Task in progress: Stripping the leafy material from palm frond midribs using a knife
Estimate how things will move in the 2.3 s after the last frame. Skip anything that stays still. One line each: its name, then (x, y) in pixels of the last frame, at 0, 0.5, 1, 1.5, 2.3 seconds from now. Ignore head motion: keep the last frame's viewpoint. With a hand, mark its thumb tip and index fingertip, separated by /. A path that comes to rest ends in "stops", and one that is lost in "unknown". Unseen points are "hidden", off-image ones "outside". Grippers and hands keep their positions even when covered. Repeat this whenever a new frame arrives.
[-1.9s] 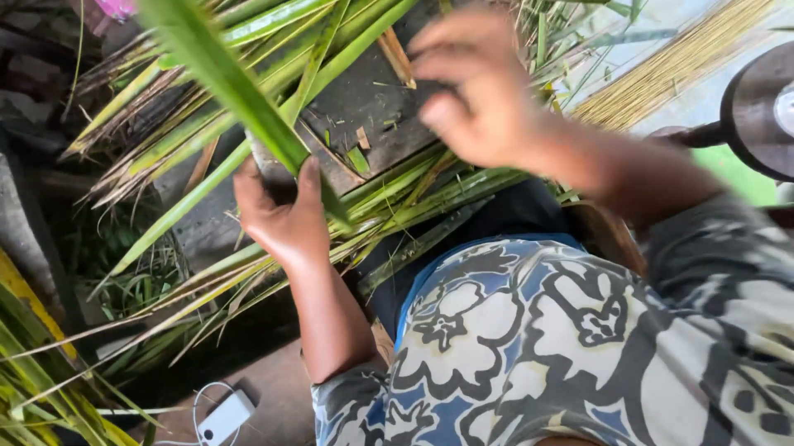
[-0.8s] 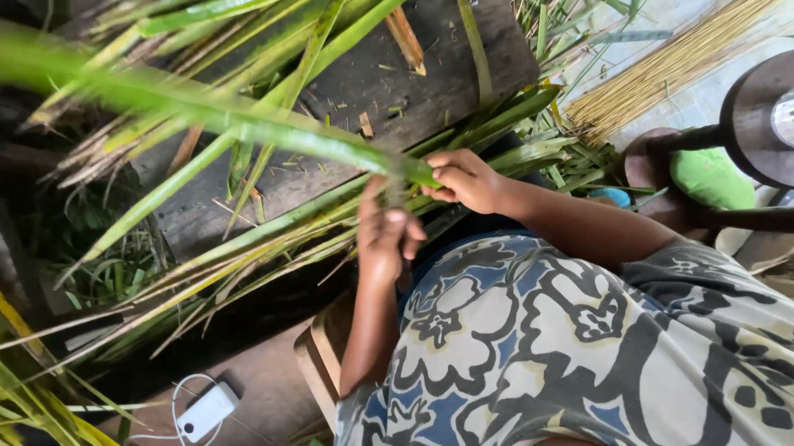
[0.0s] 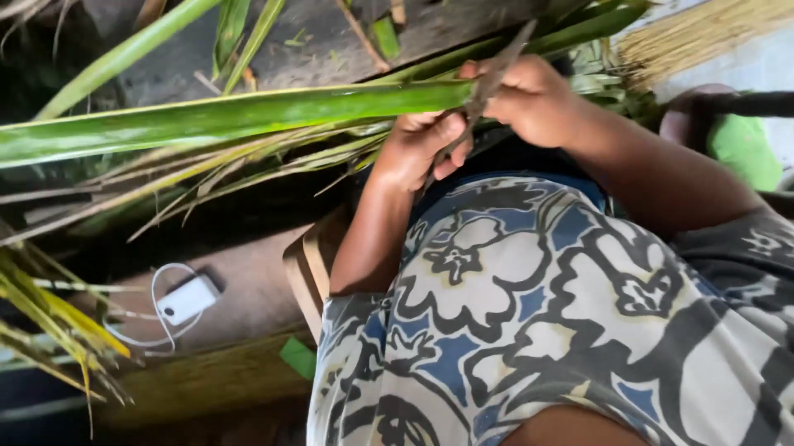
knife: (478, 99) (471, 111) (453, 82) (397, 97) (322, 52)
green palm leaflet with thin midrib: (223, 119) (367, 45) (392, 38) (351, 61) (297, 71)
left hand: (457, 120)/(456, 151) (457, 135)/(468, 125) (449, 105)/(440, 67) (383, 87)/(389, 90) (335, 79)/(341, 93)
right hand: (475, 102)/(465, 106) (482, 104)/(504, 121) (472, 96)/(480, 121) (482, 99)/(494, 124) (494, 78)/(506, 73)

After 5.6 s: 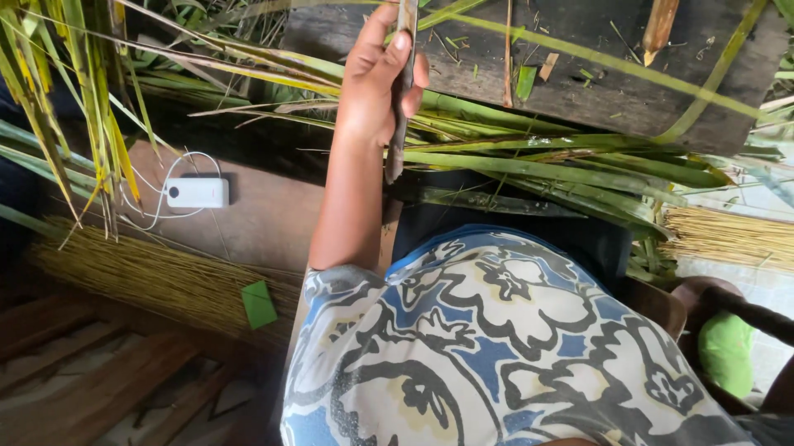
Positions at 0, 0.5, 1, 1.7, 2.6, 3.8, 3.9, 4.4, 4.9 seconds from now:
knife: (406, 43) (411, 55) (435, 56) (552, 133) (572, 157) (583, 162) (586, 160) (587, 137) (536, 109)
green palm leaflet with thin midrib: (571, 50) (570, 83) (544, 60) (506, 28) (523, 71) (523, 57) (536, 54) (585, 62) (555, 84)
left hand: (405, 39)/(407, 7) (408, 45)/(419, 20) (433, 65)/(442, 32) (538, 147)/(555, 120) (545, 172)/(576, 129) (559, 180)/(586, 130) (562, 180)/(590, 131) (568, 153)/(589, 109) (535, 118)/(546, 72)

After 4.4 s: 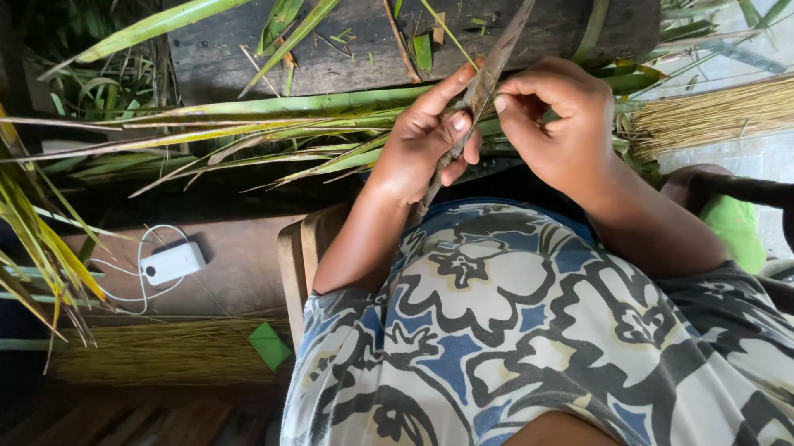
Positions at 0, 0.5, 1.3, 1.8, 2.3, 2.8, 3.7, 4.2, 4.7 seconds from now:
knife: (478, 97) (421, 85) (276, 56) (492, 116) (501, 127) (510, 127) (492, 124) (489, 132) (443, 103)
green palm leaflet with thin midrib: (440, 25) (426, 55) (471, 7) (437, 25) (460, 75) (472, 84) (450, 38) (430, 49) (410, 60)
left hand: (465, 120)/(470, 68) (421, 97)/(418, 44) (286, 63)/(261, 20) (476, 140)/(489, 73) (488, 145)/(505, 82) (495, 142)/(515, 88) (471, 140)/(485, 76) (470, 153)/(490, 95) (437, 130)/(439, 74)
right hand: (501, 95)/(501, 103) (503, 105)/(499, 104) (577, 69)/(573, 68) (514, 79)/(514, 81) (521, 98)/(521, 100) (528, 123)/(521, 116) (512, 107)/(507, 108) (496, 110)/(516, 127) (498, 117)/(494, 114)

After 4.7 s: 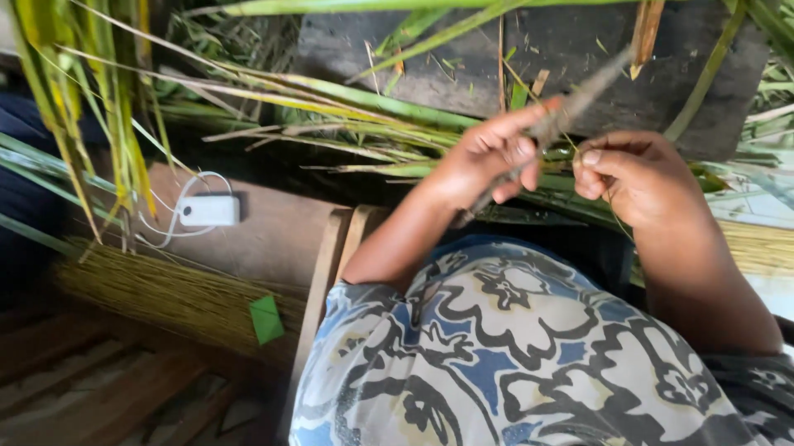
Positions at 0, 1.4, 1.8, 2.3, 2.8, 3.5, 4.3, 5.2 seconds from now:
knife: (546, 133) (549, 167) (551, 163) (549, 164) (549, 166) (480, 103) (579, 164) (563, 151)
green palm leaflet with thin midrib: (527, 89) (522, 71) (540, 95) (529, 121) (528, 113) (660, 204) (628, 79) (571, 43)
left hand: (532, 154)/(552, 107) (537, 180)/(561, 127) (544, 177)/(569, 136) (541, 176)/(566, 145) (538, 177)/(565, 143) (480, 125)/(494, 86) (555, 178)/(581, 123) (556, 164)/(583, 114)
right hand: (585, 162)/(582, 159) (595, 138)/(595, 130) (583, 155)/(586, 150) (576, 158)/(578, 154) (578, 161)/(581, 163) (723, 117)/(736, 116) (628, 138)/(630, 125) (600, 138)/(596, 143)

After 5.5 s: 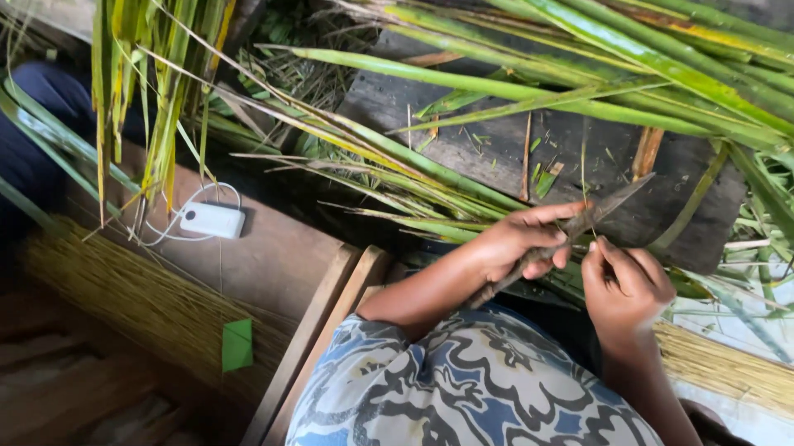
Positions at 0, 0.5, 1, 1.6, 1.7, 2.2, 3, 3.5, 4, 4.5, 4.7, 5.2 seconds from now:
knife: (564, 234) (516, 193) (457, 173) (589, 253) (563, 250) (497, 187) (589, 259) (583, 247) (586, 242) (603, 251) (604, 251) (599, 241)
green palm leaflet with thin midrib: (584, 155) (551, 192) (673, 181) (653, 198) (649, 201) (631, 216) (602, 191) (586, 177) (604, 158) (597, 182) (598, 165) (617, 140)
left hand: (562, 241)/(587, 207) (515, 201)/(532, 163) (464, 169)/(468, 127) (573, 268)/(605, 230) (560, 259)/(589, 223) (498, 185)/(513, 143) (569, 265)/(597, 224) (576, 255)/(607, 223) (579, 246)/(606, 209) (587, 260)/(615, 225) (588, 259)/(616, 222) (591, 244)/(613, 211)
right hand: (603, 240)/(601, 243) (605, 259)/(607, 258) (686, 248)/(689, 249) (631, 256)/(620, 264) (630, 256)/(622, 266) (715, 281)/(721, 278) (610, 258)/(623, 252) (612, 256)/(619, 251) (626, 249)/(628, 243) (637, 242)/(637, 245) (642, 239)/(640, 240) (657, 233)/(640, 239)

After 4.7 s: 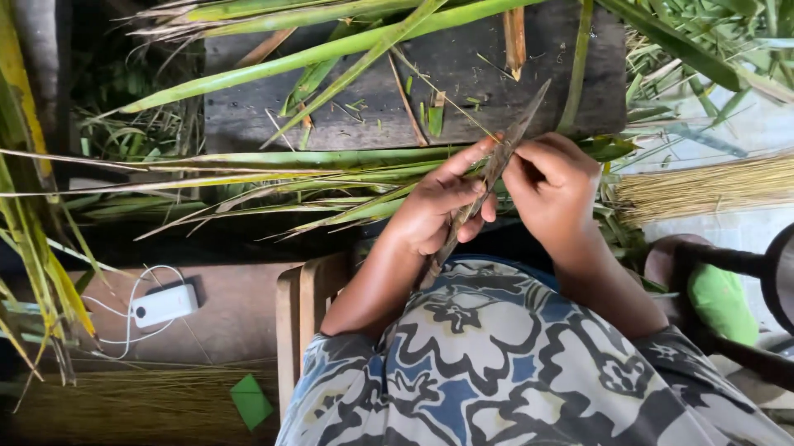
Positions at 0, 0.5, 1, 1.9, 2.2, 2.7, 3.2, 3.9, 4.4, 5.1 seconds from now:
knife: (491, 173) (485, 163) (430, 137) (483, 175) (480, 171) (471, 171) (476, 176) (468, 164) (404, 138) (341, 149)
green palm leaflet with thin midrib: (440, 94) (446, 59) (456, 99) (433, 112) (398, 123) (404, 118) (411, 113) (450, 107) (436, 123) (558, 88)
left hand: (479, 189)/(490, 138) (477, 171)/(486, 127) (434, 146)/(433, 102) (478, 178)/(490, 145) (477, 178)/(494, 143) (463, 185)/(480, 142) (468, 187)/(484, 142) (471, 170)/(482, 134) (406, 138)/(411, 99) (341, 139)/(327, 98)
right hand: (511, 150)/(509, 152) (519, 138)/(508, 151) (523, 138)/(523, 137) (509, 152)/(504, 157) (501, 155)/(508, 151) (497, 147)/(498, 151) (503, 150)/(497, 160) (501, 164)/(502, 161) (524, 177)/(526, 175) (592, 141)/(592, 146)

